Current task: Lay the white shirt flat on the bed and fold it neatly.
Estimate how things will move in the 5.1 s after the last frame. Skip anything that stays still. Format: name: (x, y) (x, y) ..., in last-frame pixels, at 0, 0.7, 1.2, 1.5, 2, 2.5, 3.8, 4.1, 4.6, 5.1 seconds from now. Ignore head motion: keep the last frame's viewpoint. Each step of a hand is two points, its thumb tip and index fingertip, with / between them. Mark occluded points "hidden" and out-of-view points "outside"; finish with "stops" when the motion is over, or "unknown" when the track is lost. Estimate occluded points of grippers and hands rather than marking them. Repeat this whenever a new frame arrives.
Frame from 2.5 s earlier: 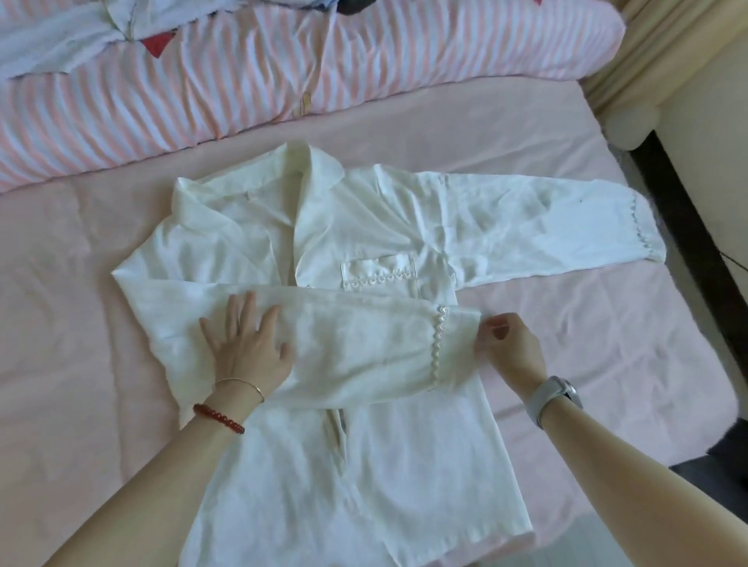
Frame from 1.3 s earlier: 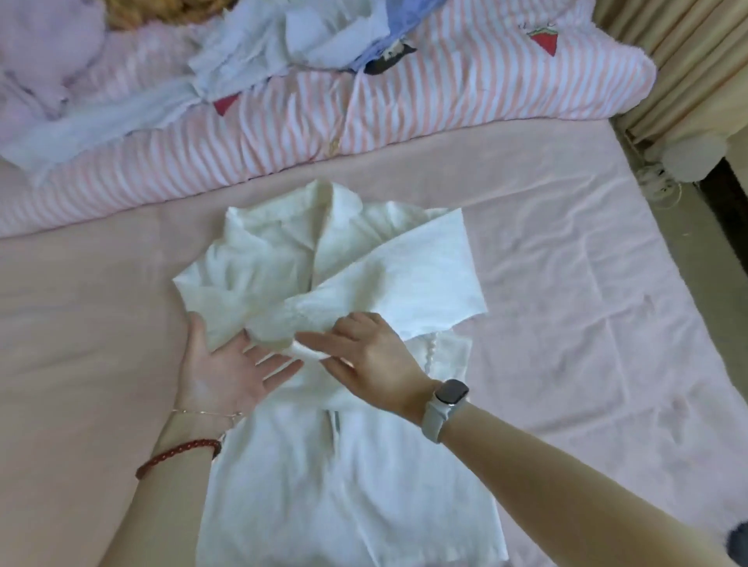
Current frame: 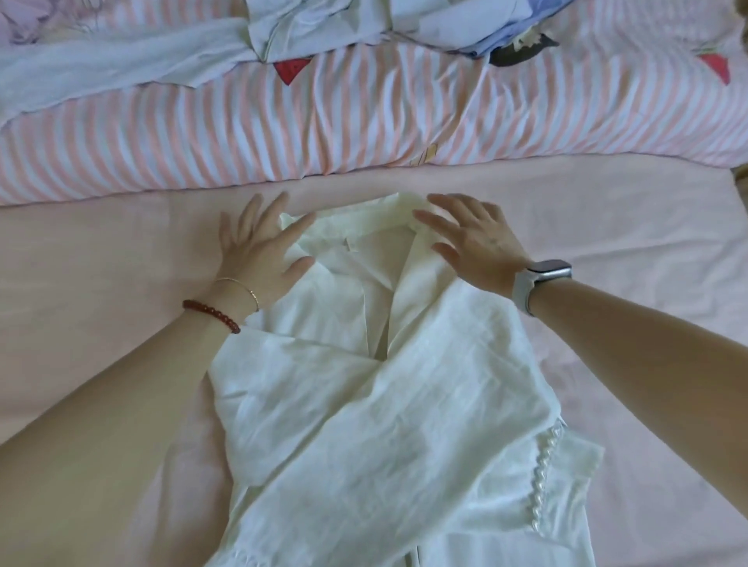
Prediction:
white shirt: (380, 433) (375, 409) (377, 428) outside outside outside (394, 452) (392, 460) (387, 432) (386, 442)
left hand: (309, 255)/(310, 209) (299, 228)/(281, 200) (283, 259)/(275, 253) (279, 471)/(280, 453) outside (244, 436)/(240, 426) (184, 530)/(205, 488) (244, 555)/(240, 518) (234, 397)/(211, 361) (309, 432)/(288, 380)
right hand: (432, 244)/(414, 207) (403, 226)/(409, 178) (442, 251)/(459, 248) (505, 416)/(508, 397) outside (486, 414)/(471, 375) (580, 441)/(586, 432) (560, 511)/(543, 482) (481, 378)/(478, 335) (558, 383)/(574, 370)

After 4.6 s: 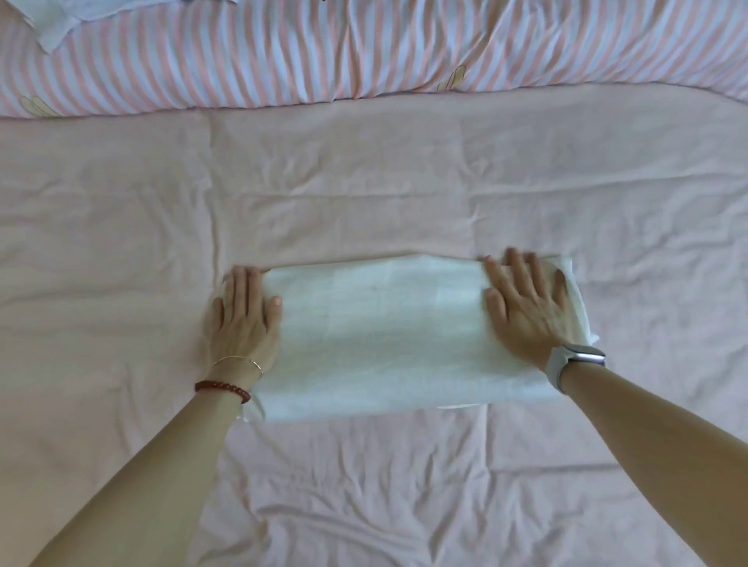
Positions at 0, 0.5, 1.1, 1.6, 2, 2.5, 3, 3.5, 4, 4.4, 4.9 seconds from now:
white shirt: (403, 336) (404, 339) (407, 342) (310, 346) (303, 344) (307, 344) (310, 342) (305, 360) outside (12, 327) (3, 330)
left hand: (268, 298)/(247, 267) (336, 318)/(318, 277) (430, 350)/(422, 307) (210, 320)/(261, 333) (237, 316)/(230, 342) (287, 325)/(272, 283) (250, 326)/(239, 317) (250, 331)/(232, 313) outside outside (1, 342)/outside
right hand: (494, 288)/(493, 254) (567, 297)/(584, 291) (552, 308)/(544, 305) (277, 347)/(274, 311) (342, 353)/(332, 309) (329, 321)/(320, 282) (386, 321)/(407, 300) (369, 345)/(383, 320) (76, 336)/(84, 311) (63, 306)/(91, 285) (44, 343)/(33, 284)

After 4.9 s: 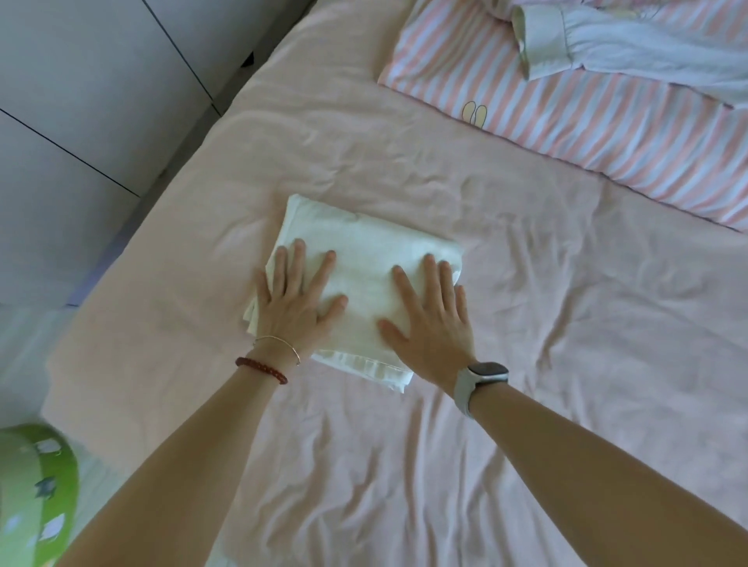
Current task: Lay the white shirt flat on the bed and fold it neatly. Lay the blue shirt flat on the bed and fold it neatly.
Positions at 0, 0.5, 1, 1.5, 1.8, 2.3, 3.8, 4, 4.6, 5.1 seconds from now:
white shirt: (359, 292) (334, 287) stops
left hand: (342, 296)/(329, 250) (388, 367)/(371, 314) outside unknown
right hand: (381, 321)/(399, 264) (517, 396)/(518, 358) outside unknown

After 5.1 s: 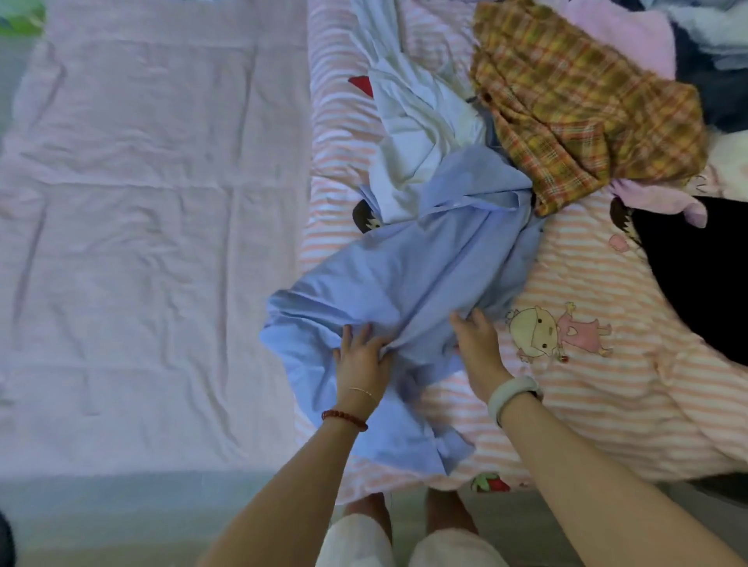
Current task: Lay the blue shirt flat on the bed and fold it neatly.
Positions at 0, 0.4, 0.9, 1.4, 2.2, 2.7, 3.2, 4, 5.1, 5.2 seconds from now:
blue button-up shirt: (397, 298) (349, 307) (345, 305) (342, 306) (338, 305) (346, 300) (345, 314) (356, 316) hidden hidden
left hand: (392, 348)/(385, 333) (191, 327)/(201, 331) (341, 369)/(320, 320) (280, 262)/(259, 243) (286, 266)/(284, 280) (309, 280)/(315, 289) (306, 300)/(288, 282) (275, 277)/(282, 238) unknown
right hand: (450, 311)/(448, 302) (378, 325)/(381, 290) (379, 329)/(381, 331) (387, 246)/(390, 228) (353, 283)/(341, 283) (438, 216)/(424, 217) (496, 218)/(474, 219) (577, 180)/(561, 191) unknown

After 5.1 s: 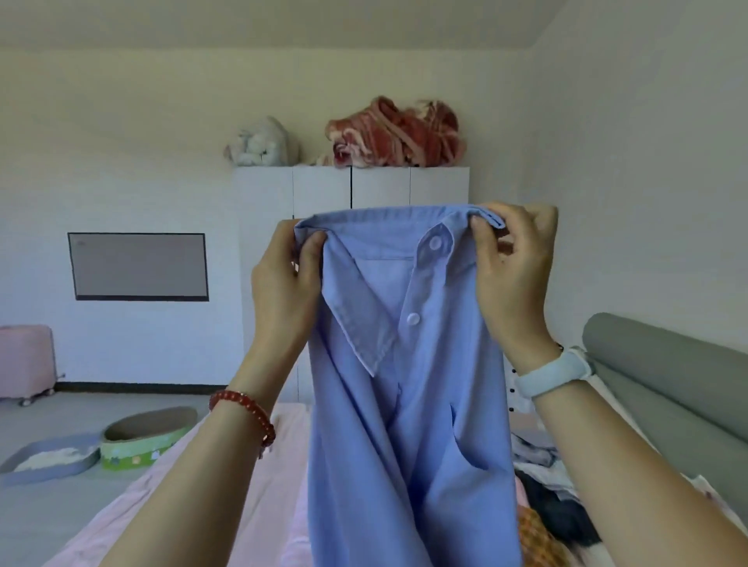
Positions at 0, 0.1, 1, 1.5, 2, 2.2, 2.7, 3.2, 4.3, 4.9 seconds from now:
blue button-up shirt: (409, 403) (418, 394) outside outside outside outside outside outside outside outside
left hand: (314, 230)/(315, 250) (315, 233)/(320, 249) (285, 479)/(274, 469) outside outside outside outside outside outside outside
right hand: (480, 216)/(474, 206) (479, 213)/(473, 208) (344, 465)/(350, 444) outside outside outside outside outside (302, 537)/(300, 534) (316, 553)/(314, 543)

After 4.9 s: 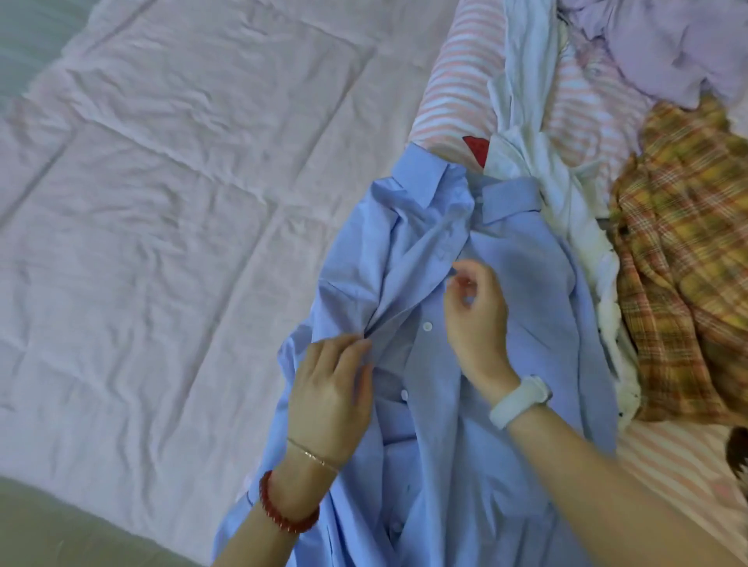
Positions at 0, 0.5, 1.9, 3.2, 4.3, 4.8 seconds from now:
blue button-up shirt: (438, 374) (439, 420) (435, 466) (430, 540) (462, 505) (475, 542)
left hand: (362, 359)/(363, 342) (253, 406)/(262, 384) outside/(237, 528) outside outside outside
right hand: (452, 281)/(450, 262) (412, 361)/(401, 354) outside/(409, 562) outside outside outside

